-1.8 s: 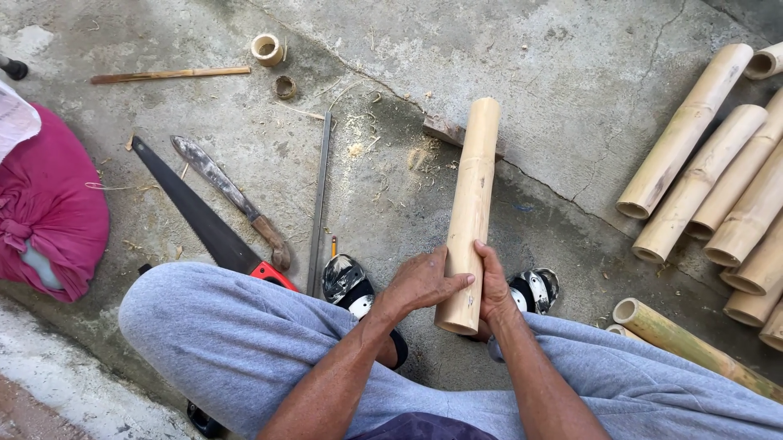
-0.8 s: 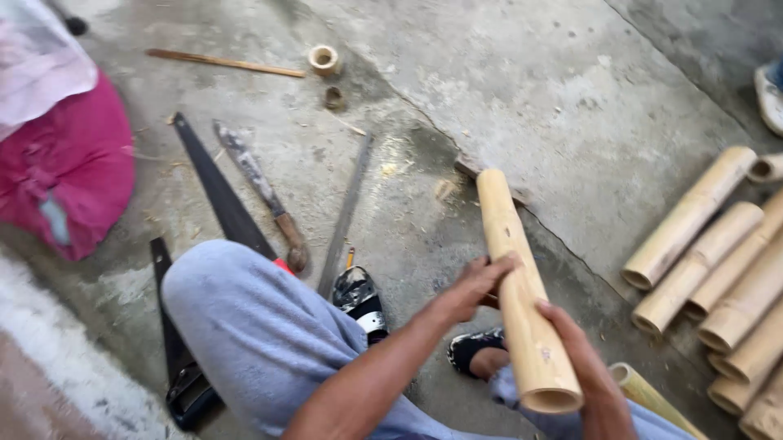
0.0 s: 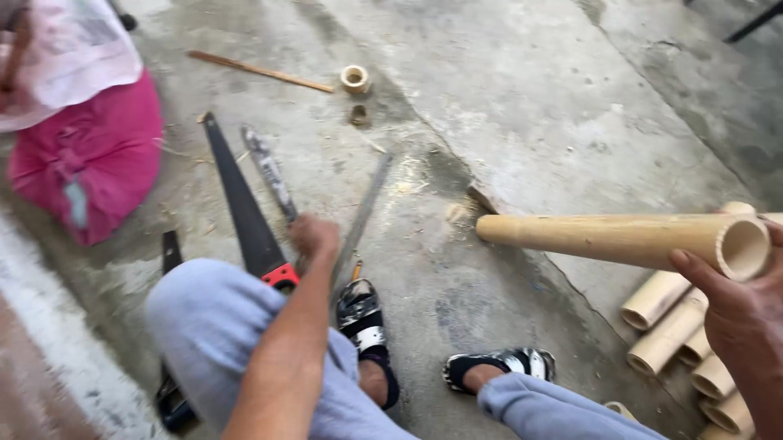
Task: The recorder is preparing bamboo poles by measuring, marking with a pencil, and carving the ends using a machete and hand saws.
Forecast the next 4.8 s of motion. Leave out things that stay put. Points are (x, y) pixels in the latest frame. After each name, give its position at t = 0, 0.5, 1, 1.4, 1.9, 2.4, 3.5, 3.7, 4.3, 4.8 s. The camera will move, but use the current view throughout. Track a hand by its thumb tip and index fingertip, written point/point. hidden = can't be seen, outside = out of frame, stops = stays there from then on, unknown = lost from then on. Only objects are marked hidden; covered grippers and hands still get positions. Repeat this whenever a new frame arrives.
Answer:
pale bamboo pole: (612, 237) (668, 198) (637, 192) (622, 214) (628, 216) (629, 218) (624, 226) (628, 239) stops
machete with wooden handle: (276, 189) (284, 182) (472, 139) (576, 185) (605, 192) (549, 190) (571, 201) (504, 186) (568, 203) (562, 205)
left hand: (325, 221)/(306, 218) (316, 225)/(294, 223) (450, 192)/(441, 201) (541, 221)/(513, 236) (549, 222)/(517, 239) (527, 220)/(501, 234) (528, 227)/(501, 241) (495, 206)/(475, 230) (528, 227)/(500, 244) (527, 227)/(500, 244)
right hand: (677, 259)/(706, 240) (753, 228)/outside (748, 235)/(746, 221) (715, 264)/(735, 239) (720, 259)/(741, 239) (718, 272)/(744, 250) (715, 291)/(752, 270) (736, 298)/(759, 279) (712, 300)/(752, 276) (706, 292)/(753, 271)

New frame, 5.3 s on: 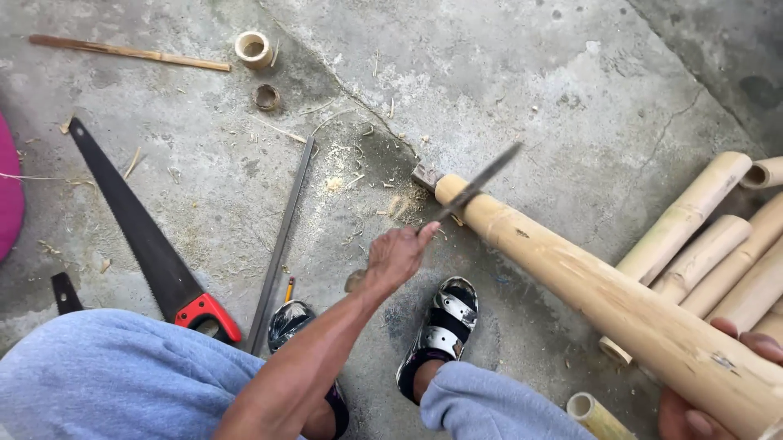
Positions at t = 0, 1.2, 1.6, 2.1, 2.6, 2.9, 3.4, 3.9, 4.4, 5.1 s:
pale bamboo pole: (606, 296) (606, 306) (594, 312) (610, 274) (612, 286) (612, 283) (621, 291) (616, 278) (613, 280) (623, 291)
machete with wooden handle: (448, 210) (477, 220) (485, 229) (461, 207) (469, 216) (505, 227) (473, 216) (550, 243) (497, 222) (554, 253)
left hand: (446, 241)/(427, 256) (460, 243)/(433, 266) (467, 254)/(443, 276) (444, 238)/(425, 265) (469, 239)/(444, 263) (487, 261)/(458, 277) (465, 236)/(443, 262) (495, 262)/(467, 279) (478, 248)/(453, 267) (505, 275)/(475, 291)
right hand: (691, 392)/(765, 370) (776, 405)/(778, 395) (762, 399)/(761, 391) (710, 385)/(762, 344) (693, 384)/(770, 357) (699, 389)/(764, 353) (703, 389)/(779, 355) (712, 387)/(765, 356) (717, 374)/(759, 339) (731, 389)/(776, 348)

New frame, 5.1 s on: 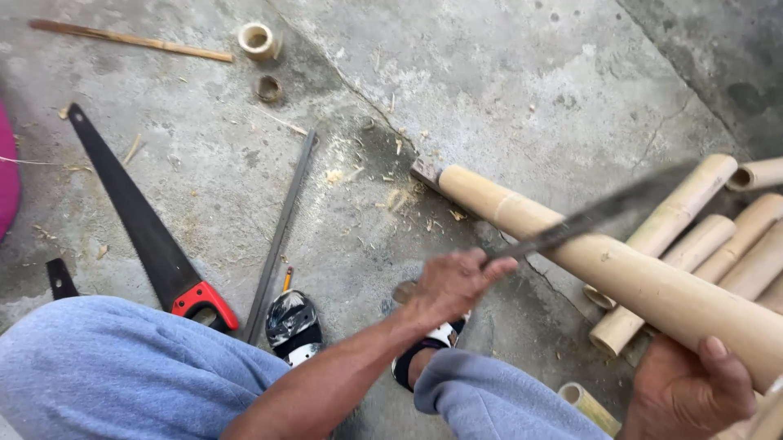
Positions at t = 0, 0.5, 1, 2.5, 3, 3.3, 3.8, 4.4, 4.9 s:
pale bamboo pole: (608, 265) (604, 269) (595, 254) (603, 259) (592, 238) (600, 243) (599, 245) (604, 268) (602, 257)
machete with wooden handle: (544, 238) (470, 210) (516, 229) (521, 228) (527, 213) (476, 200) (518, 227) (474, 218) (533, 230)
left hand: (499, 259)/(471, 279) (467, 243)/(445, 267) (480, 249)/(458, 272) (490, 251)/(471, 271) (484, 240)/(458, 259) (459, 237)/(447, 243) (488, 250)/(464, 273) (468, 244)/(448, 271) (491, 251)/(466, 270)
right hand: (707, 345)/(744, 308) (711, 354)/(741, 320) (713, 333)/(730, 297) (721, 336)/(751, 294) (706, 326)/(729, 293) (732, 339)/(747, 292) (730, 323)/(760, 282) (735, 340)/(762, 297) (731, 330)/(766, 295)

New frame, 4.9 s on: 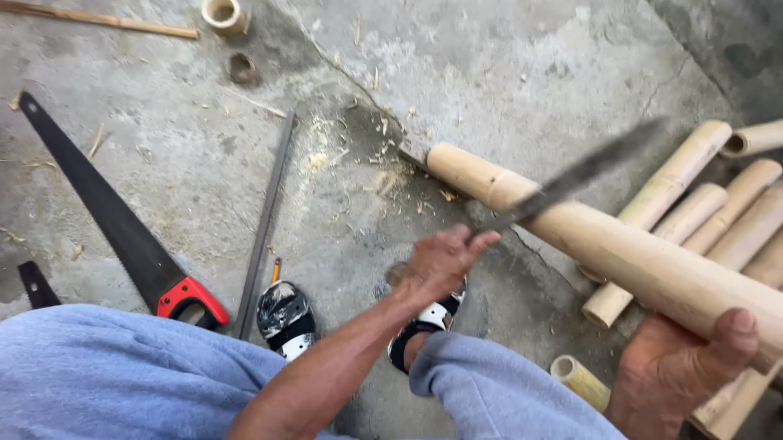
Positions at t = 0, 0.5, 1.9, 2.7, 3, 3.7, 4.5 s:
machete with wooden handle: (526, 209) (454, 186) (488, 195) (462, 183) (460, 189) (483, 200) (455, 186)
left hand: (482, 233)/(456, 253) (457, 220)/(440, 247) (473, 227)/(450, 248) (454, 218)/(438, 243) (452, 220)/(438, 243) (472, 227)/(453, 254) (442, 210)/(427, 233)
right hand: (741, 328)/(777, 280) (751, 332)/outside (725, 329)/(737, 281) (734, 325)/(782, 290) (750, 324)/(778, 287) (757, 305)/outside (773, 326)/outside

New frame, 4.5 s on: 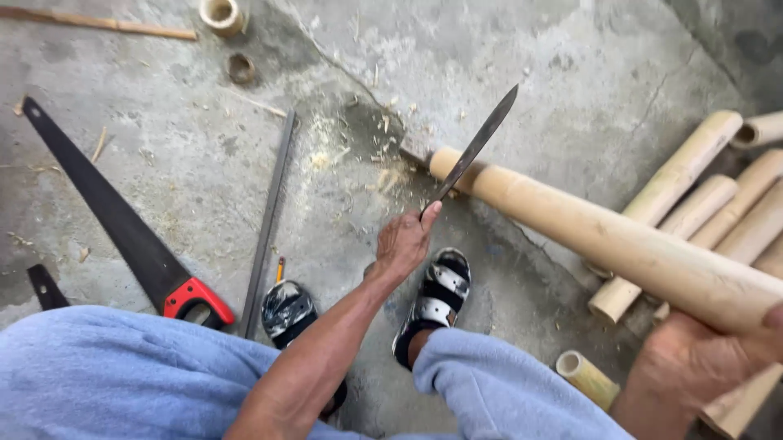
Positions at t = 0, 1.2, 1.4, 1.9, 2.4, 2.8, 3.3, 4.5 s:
machete with wooden handle: (449, 183) (478, 192) (483, 201) (519, 209) (497, 200) (467, 190) (486, 201) (490, 197)
left hand: (436, 208)/(421, 232) (460, 224)/(440, 249) (460, 226)/(441, 257) (481, 237)/(460, 254) (476, 234)/(454, 253) (463, 222)/(446, 246) (471, 226)/(450, 249) (473, 224)/(450, 249)
right hand: (764, 321)/outside (734, 322)/(768, 272) (740, 320)/(771, 276) (739, 314)/(775, 279) (728, 316)/(761, 277) (731, 312)/(770, 278) (730, 304)/(776, 285) (755, 309)/(775, 296)

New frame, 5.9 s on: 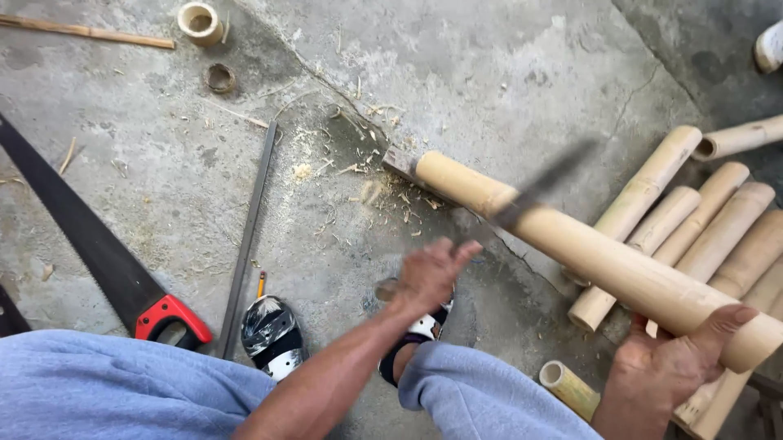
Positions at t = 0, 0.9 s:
machete with wooden handle: (499, 219) (484, 212)
left hand: (466, 246)/(441, 266) (452, 233)/(430, 252)
right hand: (732, 318)/(741, 315) (728, 321)/(740, 293)

